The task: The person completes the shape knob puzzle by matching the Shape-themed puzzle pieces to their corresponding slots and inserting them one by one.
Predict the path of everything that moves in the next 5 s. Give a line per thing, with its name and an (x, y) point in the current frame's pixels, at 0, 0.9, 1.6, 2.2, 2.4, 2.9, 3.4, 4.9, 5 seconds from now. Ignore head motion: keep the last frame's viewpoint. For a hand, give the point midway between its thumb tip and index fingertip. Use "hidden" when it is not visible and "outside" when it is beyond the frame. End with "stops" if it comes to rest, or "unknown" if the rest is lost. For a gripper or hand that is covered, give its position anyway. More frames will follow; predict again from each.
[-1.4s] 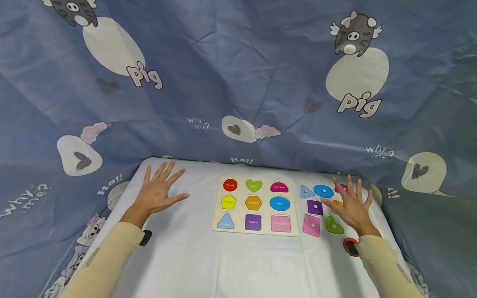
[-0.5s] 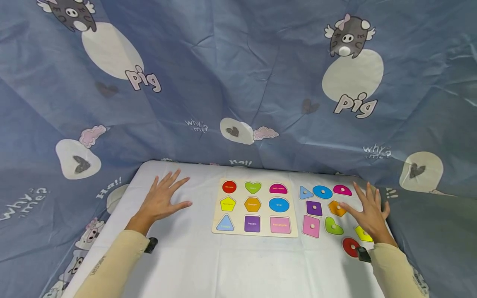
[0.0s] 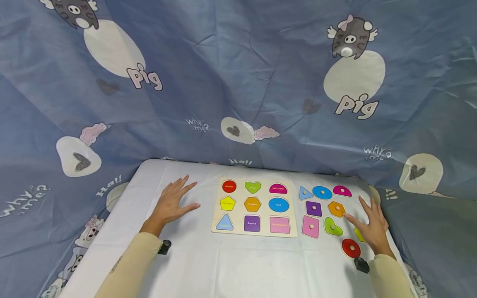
red circle puzzle piece: (351, 248) (351, 248) (351, 248) (350, 247) (350, 247) (350, 247) (349, 246) (290, 205) (285, 202)
left hand: (193, 195) (204, 206) (210, 212) (212, 215) stops
right hand: (349, 205) (349, 234) (347, 245) (350, 246) (351, 247) (351, 247) (350, 246) (287, 204) (283, 201)

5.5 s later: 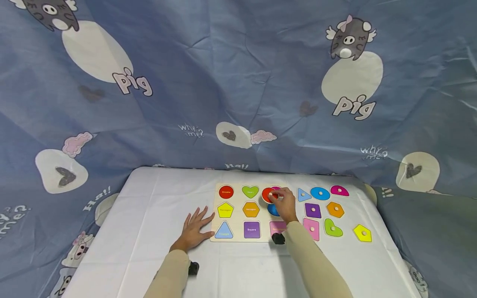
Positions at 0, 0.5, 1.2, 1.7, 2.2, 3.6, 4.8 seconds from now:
red circle puzzle piece: (269, 195) (255, 187) (233, 189) (227, 189) stops
right hand: (265, 194) (250, 186) (229, 188) (223, 189) (221, 191) (237, 196) (287, 204)

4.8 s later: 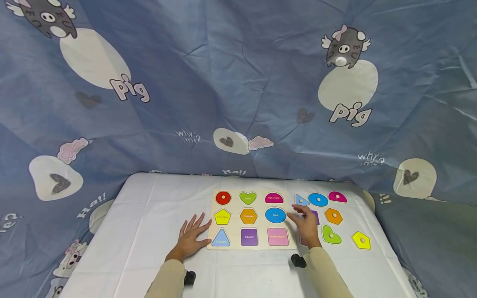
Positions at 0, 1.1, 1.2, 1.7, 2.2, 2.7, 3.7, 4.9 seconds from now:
green heart puzzle piece: (331, 235) (331, 235) (331, 235) (329, 234) (330, 234) (327, 232) (295, 218) (264, 202)
right hand: (285, 209) (323, 228) (324, 232) (328, 236) (327, 235) (325, 232) (294, 217) (261, 201)

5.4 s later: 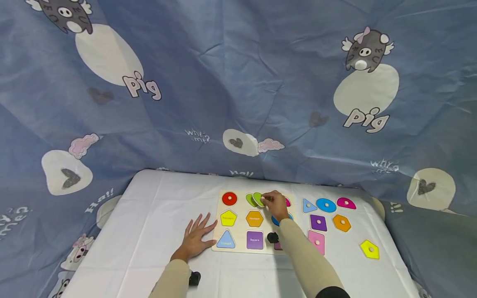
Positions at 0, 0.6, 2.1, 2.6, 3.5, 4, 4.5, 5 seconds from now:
right hand: (257, 198) (251, 198) (262, 200) (288, 195) (334, 202) (342, 203) stops

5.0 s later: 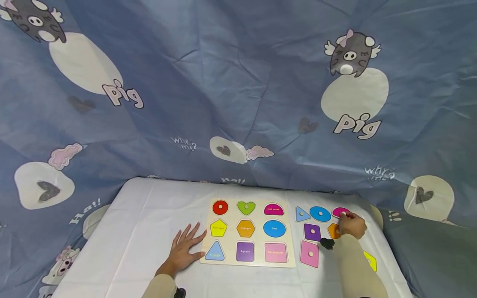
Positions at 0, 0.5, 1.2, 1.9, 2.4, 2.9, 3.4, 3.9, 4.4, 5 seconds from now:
magenta semicircle puzzle piece: (341, 213) (331, 214) (309, 212) (289, 211) (278, 210) (274, 209) stops
right hand: (340, 213) (330, 214) (306, 213) (286, 212) (274, 210) (269, 210) (268, 209) (268, 209) (272, 211) (299, 220)

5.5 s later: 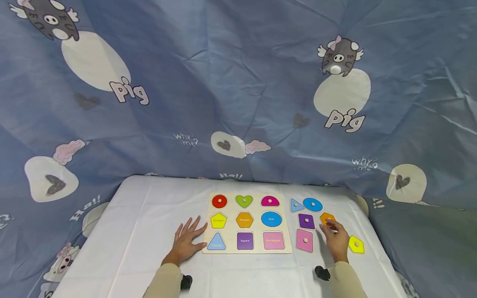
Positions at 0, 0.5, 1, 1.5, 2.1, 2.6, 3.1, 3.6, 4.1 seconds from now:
yellow pentagon puzzle piece: (356, 244) (356, 244) (355, 243) (355, 244) (345, 242) (331, 241) (316, 236) (292, 229) (274, 223)
right hand: (319, 222) (347, 239) (352, 245) (354, 246) (345, 244) (331, 241) (313, 236) (289, 228) (271, 222)

